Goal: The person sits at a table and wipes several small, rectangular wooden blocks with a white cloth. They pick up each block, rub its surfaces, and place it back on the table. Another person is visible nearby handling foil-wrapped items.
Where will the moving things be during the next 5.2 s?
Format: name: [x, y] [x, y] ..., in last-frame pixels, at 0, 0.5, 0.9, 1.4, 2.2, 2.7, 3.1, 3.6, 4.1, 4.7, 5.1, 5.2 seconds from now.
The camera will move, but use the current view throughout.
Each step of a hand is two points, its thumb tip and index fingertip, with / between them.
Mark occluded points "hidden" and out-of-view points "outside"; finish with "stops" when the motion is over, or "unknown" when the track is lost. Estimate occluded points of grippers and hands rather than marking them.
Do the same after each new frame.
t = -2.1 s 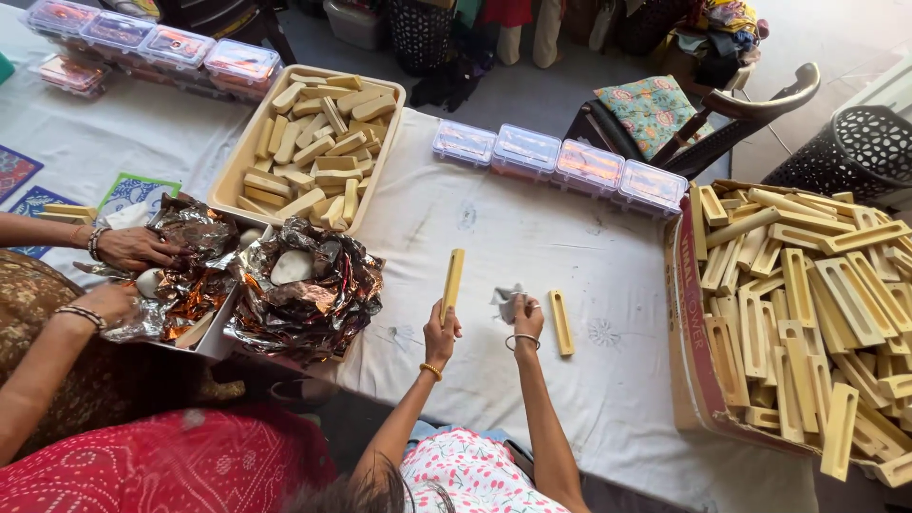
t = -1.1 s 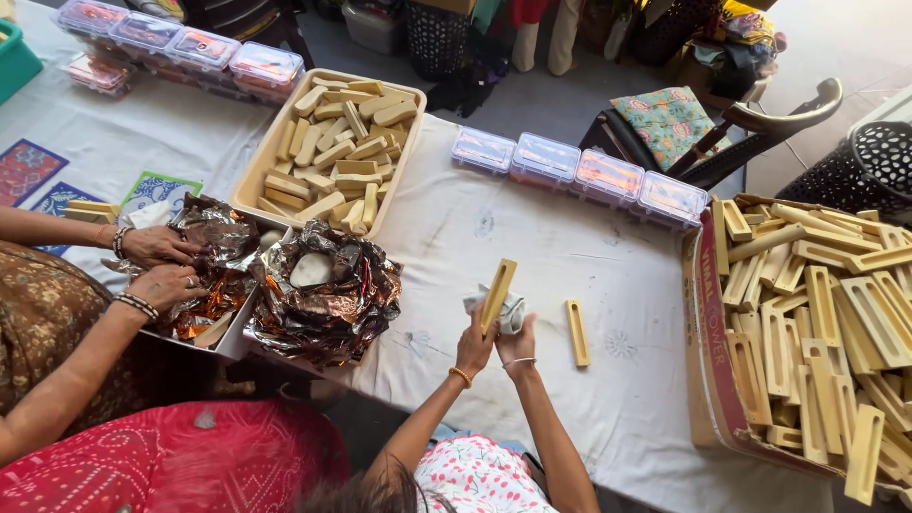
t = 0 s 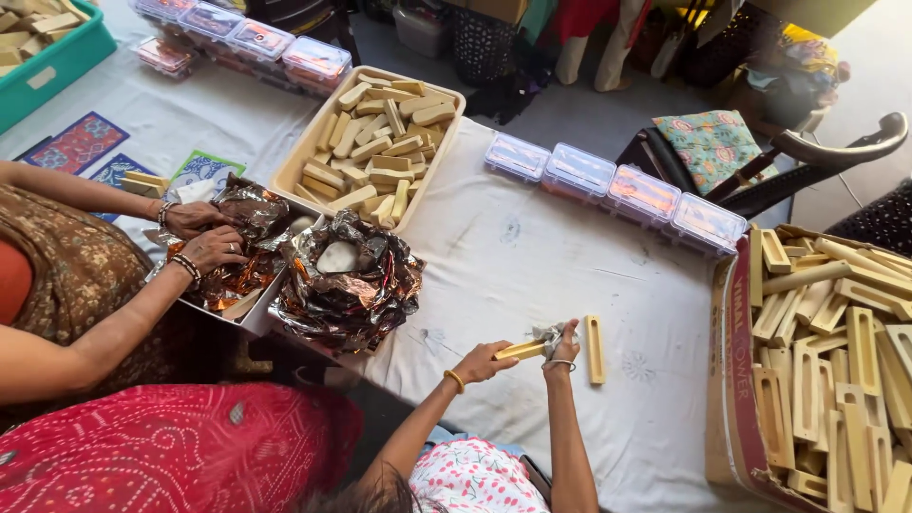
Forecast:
slotted wooden block: [527, 348] [532, 350] [524, 342] [501, 347] [513, 340] [501, 348] [493, 336] [523, 355] [538, 343] [552, 341] [560, 355] [548, 333]
white wiping cloth: [550, 338] [548, 336] [520, 337] [499, 349] [508, 352] [507, 358] [514, 347] [555, 339] [526, 343] [540, 350] [550, 350] [529, 352]
left hand: [519, 358]/[517, 355] [520, 365]/[520, 342] [522, 385]/[506, 334] [505, 335]/[511, 325] [488, 325]/[490, 314] [502, 334]/[500, 325] [472, 309]/[479, 311] [511, 354]/[503, 371] [524, 343]/[519, 364] [532, 360]/[527, 376] [536, 360]/[531, 380] [532, 361]/[522, 374]
right hand: [578, 318]/[562, 323] [566, 318]/[557, 325] [533, 309]/[523, 319] [484, 351]/[494, 346] [490, 346]/[502, 349] [494, 352]/[508, 348] [497, 358]/[507, 353] [539, 326]/[555, 327] [549, 322]/[535, 323] [551, 320]/[548, 330] [569, 328]/[561, 332] [537, 324]/[529, 327]

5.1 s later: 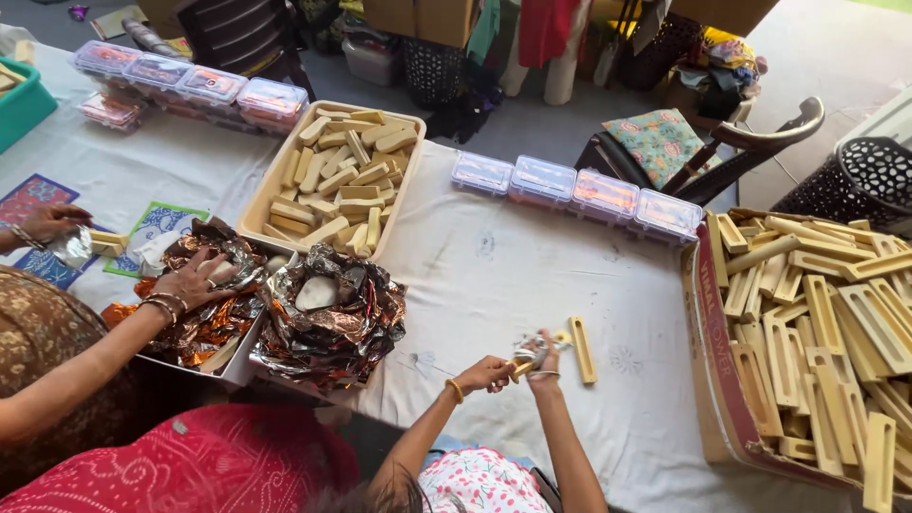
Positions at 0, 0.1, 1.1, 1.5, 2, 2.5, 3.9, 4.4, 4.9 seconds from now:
slotted wooden block: [540, 355] [525, 336] [496, 358] [485, 350] [496, 341] [504, 357] [503, 341] [441, 355] [454, 349]
white wiping cloth: [530, 352] [510, 357] [519, 335] [518, 344] [524, 323] [524, 336] [488, 366] [466, 375] [506, 345]
left hand: [517, 363]/[516, 384] [514, 365]/[507, 379] [490, 344]/[485, 381] [483, 337]/[466, 344] [480, 338]/[475, 351] [498, 374]/[484, 371] [500, 379]/[479, 350] [426, 332]/[423, 319] [425, 335]/[423, 329]
right hand: [545, 328]/[539, 333] [514, 329]/[507, 333] [515, 325]/[519, 324] [517, 329]/[517, 343] [539, 315]/[522, 320] [524, 318]/[526, 313] [492, 341]/[492, 337] [457, 383]/[457, 373] [532, 330]/[503, 327]

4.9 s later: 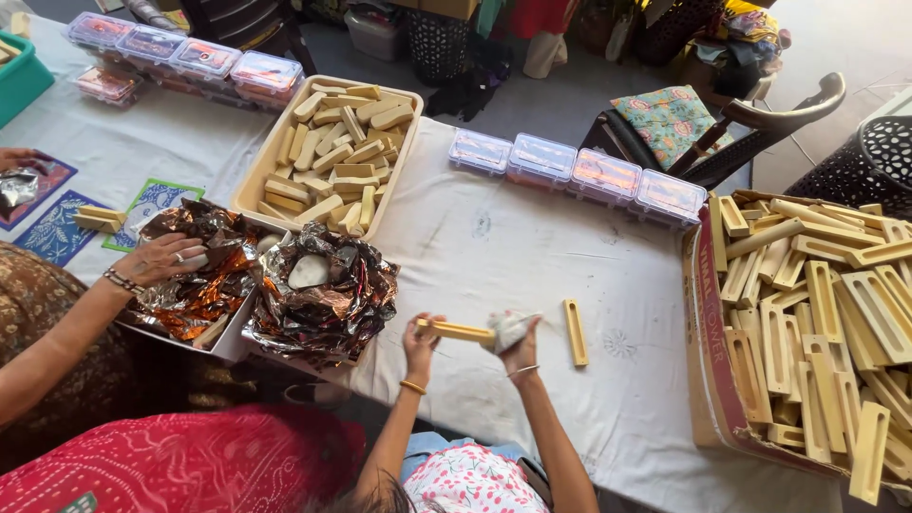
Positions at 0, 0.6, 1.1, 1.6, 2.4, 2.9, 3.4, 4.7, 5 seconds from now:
slotted wooden block: [457, 332] [507, 358] [513, 370] [509, 367] [475, 297] stops
slotted wooden block: [574, 332] [574, 332] [574, 332] [574, 332] [532, 343] [522, 346] [501, 347] [499, 354] [496, 354]
white wiping cloth: [510, 329] [539, 345] [545, 358] [536, 352] [529, 356] [511, 354] [524, 334] [511, 350] [509, 350]
left hand: [429, 318]/[427, 312] [497, 358]/[492, 347] [503, 359]/[499, 369] [494, 358]/[492, 368] [473, 346]/[456, 307] [505, 357]/[508, 340] [484, 346]/[491, 340] stops
right hand: [537, 315]/[508, 312] [541, 331]/[540, 347] [547, 350]/[543, 348] [541, 342]/[537, 353] [544, 361]/[540, 339] [519, 361]/[508, 334] [531, 341]/[540, 321] [504, 351]/[508, 346] [504, 352]/[510, 351]

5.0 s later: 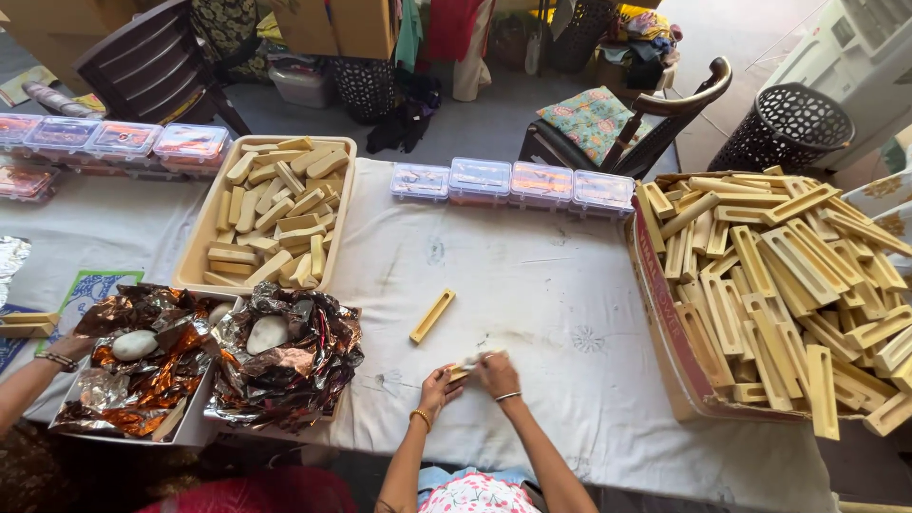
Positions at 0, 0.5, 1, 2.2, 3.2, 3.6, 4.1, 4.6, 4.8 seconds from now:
slotted wooden block: [466, 370] [469, 371] [475, 369] [487, 373] [483, 377] [483, 380] [474, 380] [469, 384] [484, 386]
white wiping cloth: [477, 363] [481, 363] [486, 362] [477, 380] [473, 383] [486, 380] [492, 377] [487, 377] [470, 376]
left hand: [451, 365]/[456, 361] [452, 367]/[458, 363] [456, 370]/[461, 363] [355, 385]/[348, 380] [302, 375]/[302, 366] [460, 395]/[457, 376] [462, 391]/[454, 375] stops
right hand: [473, 366]/[478, 364] [477, 364]/[485, 362] [477, 370]/[482, 365] [472, 387]/[472, 377] [467, 390]/[467, 379] [484, 380]/[485, 373] [484, 375]/[488, 370] [488, 383]/[490, 375] [470, 383]/[467, 375]

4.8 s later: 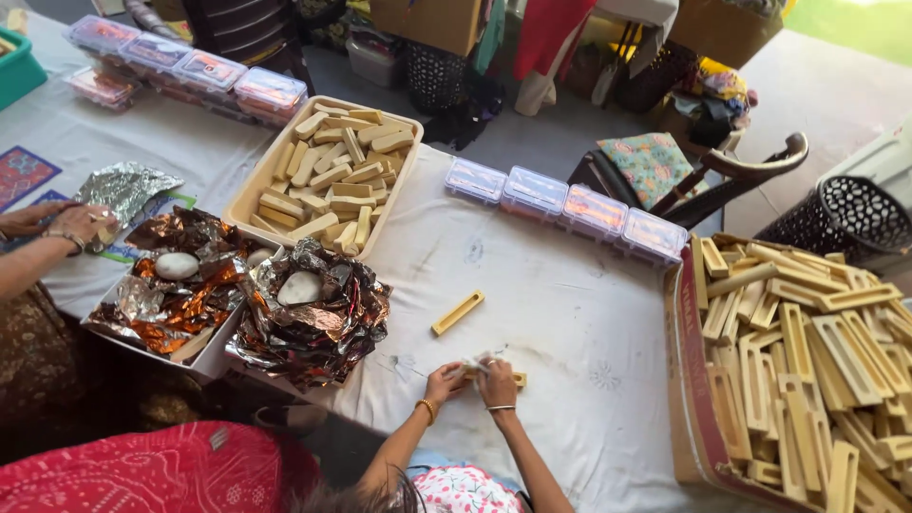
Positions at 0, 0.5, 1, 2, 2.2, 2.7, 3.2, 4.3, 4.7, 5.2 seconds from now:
slotted wooden block: [493, 376] [482, 374] [483, 374] [485, 361] [484, 363] [484, 365] [474, 363] [486, 362] [490, 357] [470, 354]
white wiping cloth: [482, 363] [498, 361] [509, 361] [465, 352] [498, 359] [462, 352] [482, 353] [497, 349] [503, 346] [477, 358]
left hand: [467, 371]/[465, 361] [465, 371]/[464, 363] [465, 375]/[462, 365] [463, 358]/[460, 350] [463, 353]/[462, 349] [463, 354]/[464, 352] [456, 357]/[463, 356] [472, 362]/[472, 347] [484, 351]/[480, 335] [385, 306]/[313, 312]
right hand: [481, 370]/[480, 362] [500, 369]/[503, 361] [515, 375]/[512, 361] [470, 362]/[468, 345] [499, 369]/[499, 352] [471, 359]/[471, 346] [484, 364]/[483, 349] [506, 355]/[502, 347] [506, 350]/[506, 351] [494, 379]/[482, 355]

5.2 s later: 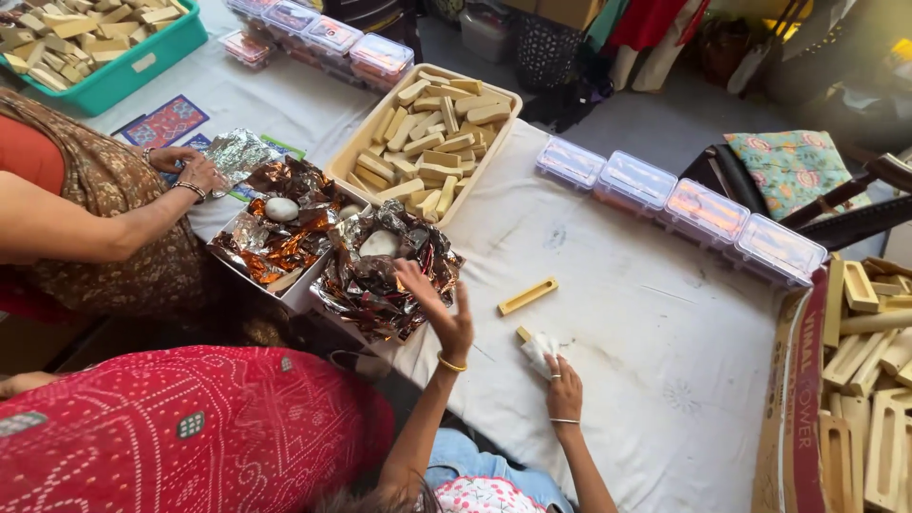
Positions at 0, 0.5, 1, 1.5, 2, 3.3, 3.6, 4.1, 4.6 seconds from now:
slotted wooden block: [536, 348] [537, 365] [543, 366] [532, 373] [534, 378] [528, 382] [531, 380] [537, 384] [538, 369]
white wiping cloth: [542, 353] [550, 364] [554, 377] [534, 378] [541, 377] [547, 375] [557, 377] [512, 364] [545, 369]
left hand: [462, 281]/[394, 272] [525, 340]/[519, 330] [495, 312]/[442, 284] [529, 344]/[542, 353] [529, 351]/[538, 366] [513, 363]/[524, 360] [519, 366]/[527, 364] [518, 359]/[526, 354] [534, 375]/[546, 350]
right hand: [555, 380]/[548, 352] [554, 375]/[556, 356] [565, 389]/[559, 373] [538, 384]/[542, 368] [548, 392]/[547, 380] [549, 384]/[547, 376] [557, 387]/[555, 379] [522, 372]/[516, 360] [549, 383]/[556, 369]

